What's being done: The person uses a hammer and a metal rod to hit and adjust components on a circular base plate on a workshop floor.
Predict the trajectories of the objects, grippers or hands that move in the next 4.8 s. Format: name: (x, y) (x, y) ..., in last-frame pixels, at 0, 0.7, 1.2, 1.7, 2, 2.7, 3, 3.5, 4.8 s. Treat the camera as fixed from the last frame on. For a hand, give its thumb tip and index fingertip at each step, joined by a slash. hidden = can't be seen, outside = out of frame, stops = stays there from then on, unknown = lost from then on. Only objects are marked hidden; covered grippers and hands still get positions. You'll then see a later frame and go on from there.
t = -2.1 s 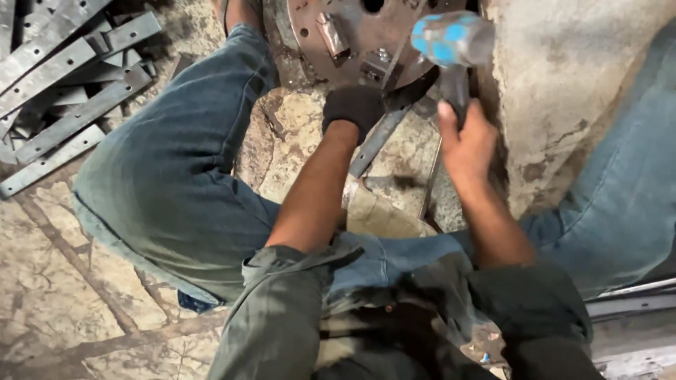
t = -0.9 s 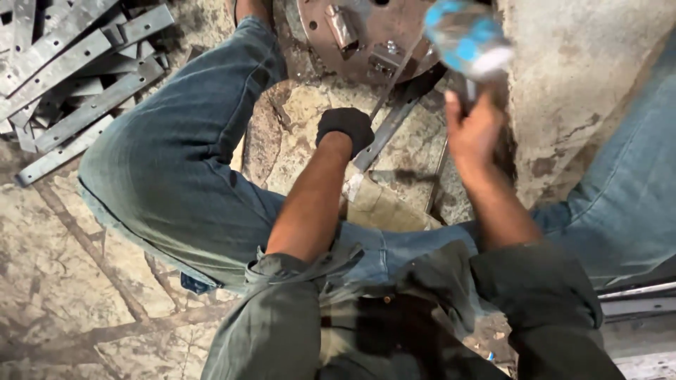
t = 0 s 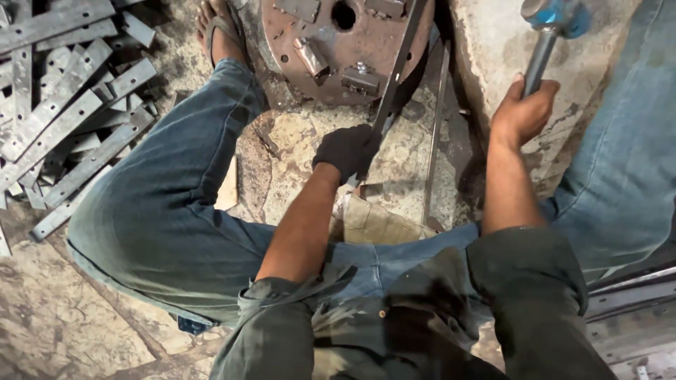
blue-headed hammer with metal handle: (537, 69) (626, 120) stops
flat steel strip with slotted holes: (399, 65) (483, 98) (485, 98) (520, 100) (531, 98) (509, 94) (515, 93) (508, 93) (510, 97)
thin straight metal bar: (436, 132) (436, 132) (436, 126) (430, 128) (473, 79) (488, 92) (495, 92) (497, 92) (491, 100)
left hand: (379, 140)/(369, 142) (470, 141)/(454, 160) (447, 150)/(431, 144) (431, 148)/(422, 146) (487, 73)/(490, 67) (496, 59)/(508, 55) (502, 61)/(514, 57) (506, 60)/(516, 59) (495, 76)/(498, 67)
right hand: (516, 75)/(532, 85) (502, 77)/(464, 71) (496, 91)/(485, 90) (528, 98)/(527, 89) (527, 108)/(541, 84) (508, 100)/(539, 67) (513, 99)/(544, 67) (509, 98)/(533, 68) (511, 99)/(523, 68)

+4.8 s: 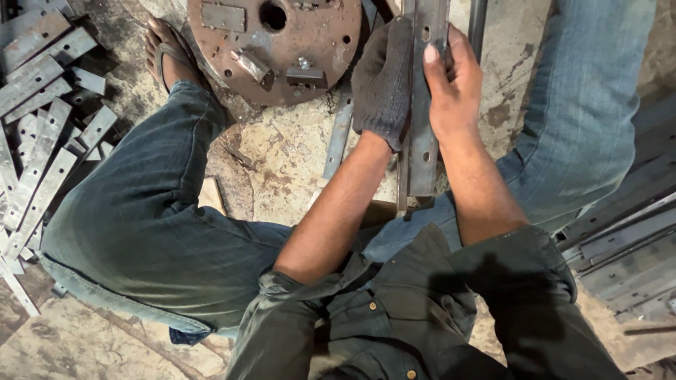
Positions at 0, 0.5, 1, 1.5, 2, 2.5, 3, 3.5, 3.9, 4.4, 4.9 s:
blue-headed hammer with metal handle: (476, 40) (476, 40) (476, 40) (476, 40) (476, 40) (476, 40) (476, 40) (476, 40) (476, 40) (476, 40) (401, 49)
flat steel strip with slotted holes: (429, 51) (466, 50) (431, 49) (429, 50) (435, 52) (433, 57) (431, 57) (382, 67) (333, 72) (319, 65) (322, 81)
thin straight metal bar: (408, 58) (400, 45) (397, 43) (405, 51) (413, 56) (411, 61) (395, 68) (341, 125) stops
left hand: (404, 34)/(411, 26) (391, 12)/(408, 19) (396, 12)/(409, 5) (402, 25)/(410, 19) (413, 31)/(418, 28) (410, 31)/(417, 27) (397, 38)/(397, 35) (362, 118)/(357, 121) (317, 101)/(341, 122) (319, 125)/(321, 132) (320, 140)/(320, 147)
right hand: (428, 51)/(433, 20) (507, 50)/(439, 66) (424, 53)/(441, 14) (426, 52)/(444, 9) (433, 51)/(449, 11) (431, 53)/(449, 12) (431, 55)/(445, 16) (380, 69)/(392, 57) (328, 67)/(339, 55) (387, 51)/(406, 22) (455, 49)/(464, 49)

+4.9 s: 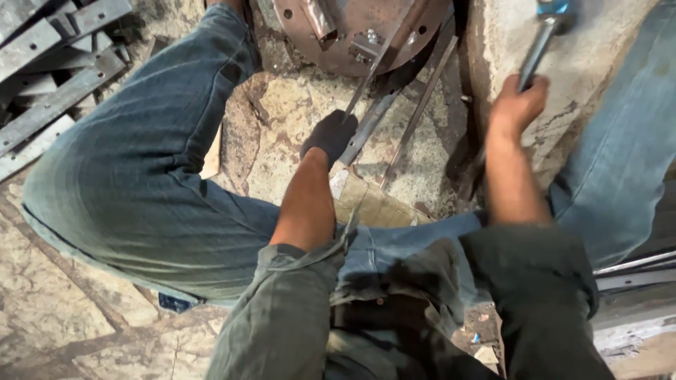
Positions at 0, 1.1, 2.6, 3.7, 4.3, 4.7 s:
blue-headed hammer with metal handle: (526, 74) (419, 120) (445, 89) (451, 107) (435, 89) (452, 91)
flat steel strip with slotted holes: (378, 58) (376, 97) (397, 103) (384, 63) (381, 76) (385, 73)
left hand: (353, 120)/(348, 126) (358, 139)/(351, 146) (364, 153)/(352, 157) (377, 95)/(370, 99) (362, 124)/(358, 132) (360, 135)/(354, 141)
right hand: (517, 78)/(525, 81) (414, 129)/(439, 126) (434, 101)/(454, 110) (431, 106)/(449, 96) (428, 100)/(448, 101) (434, 94)/(454, 96)

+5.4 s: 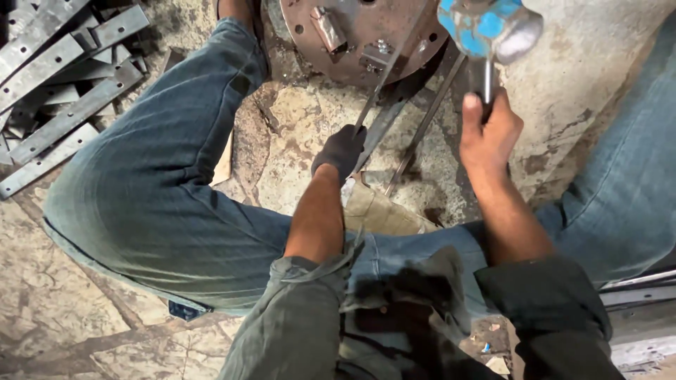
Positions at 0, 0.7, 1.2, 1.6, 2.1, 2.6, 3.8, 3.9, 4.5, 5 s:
blue-headed hammer with metal handle: (487, 84) (442, 105) (459, 82) (467, 75) (471, 80) (458, 87) (442, 49) (458, 51) (575, 77) (575, 77)
flat steel strip with slotted holes: (389, 68) (384, 67) (390, 58) (391, 65) (388, 37) outside (391, 37) (399, 34) outside (528, 59)
left hand: (365, 131)/(359, 138) (373, 115)/(366, 119) (370, 121)/(365, 129) (368, 130)/(363, 137) (372, 95)/(366, 101) (378, 81)/(359, 83) (365, 116)/(363, 120) (369, 118)/(364, 120) (437, 102)/(415, 106) (426, 127)/(407, 113)
right hand: (468, 96)/(479, 100) (423, 109)/(443, 111) (439, 87)/(457, 92) (448, 82)/(458, 92) (449, 85)/(463, 89) (441, 103)/(452, 107) (428, 54)/(450, 64) (440, 60)/(452, 68) (481, 53)/(504, 42) (512, 74)/(519, 71)

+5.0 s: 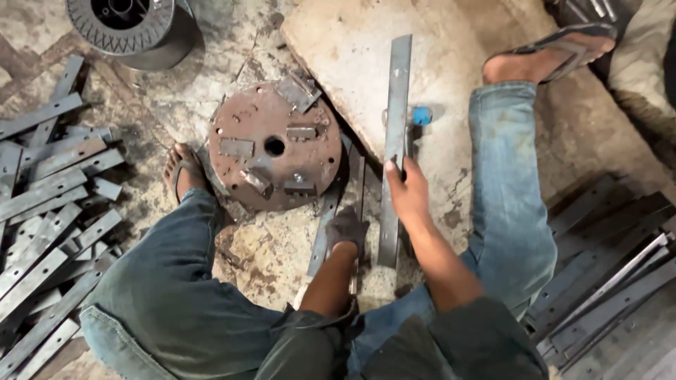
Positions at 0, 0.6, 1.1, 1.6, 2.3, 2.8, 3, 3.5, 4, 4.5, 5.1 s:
flat steel strip with slotted holes: (394, 153) (397, 154) (388, 159) (386, 164) stops
thin straight metal bar: (359, 216) (363, 175) (374, 167) (373, 169) (372, 172) (374, 171) stops
left hand: (369, 219)/(350, 214) (365, 172)/(361, 158) (368, 140)/(366, 128) stops
right hand: (389, 164)/(395, 161) (396, 160)/(395, 161) (387, 168)/(387, 170) stops

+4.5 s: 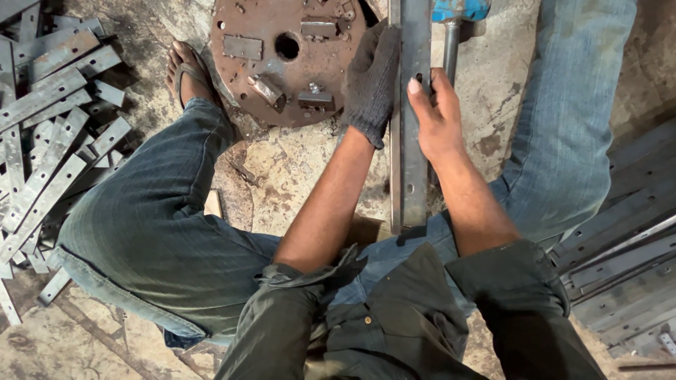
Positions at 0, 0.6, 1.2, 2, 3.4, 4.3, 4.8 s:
left hand: (392, 37)/(397, 24) (393, 38)/(397, 26) (397, 39)/(401, 31) (395, 38)/(402, 32) (382, 27)/(395, 25) (391, 34)/(399, 28) (389, 32)/(398, 23)
right hand: (412, 84)/(412, 84) (414, 85)/(413, 87) (419, 81)/(418, 72) (417, 85)/(415, 75) (405, 87)/(421, 51) (410, 85)/(429, 50) (411, 90)/(429, 57)

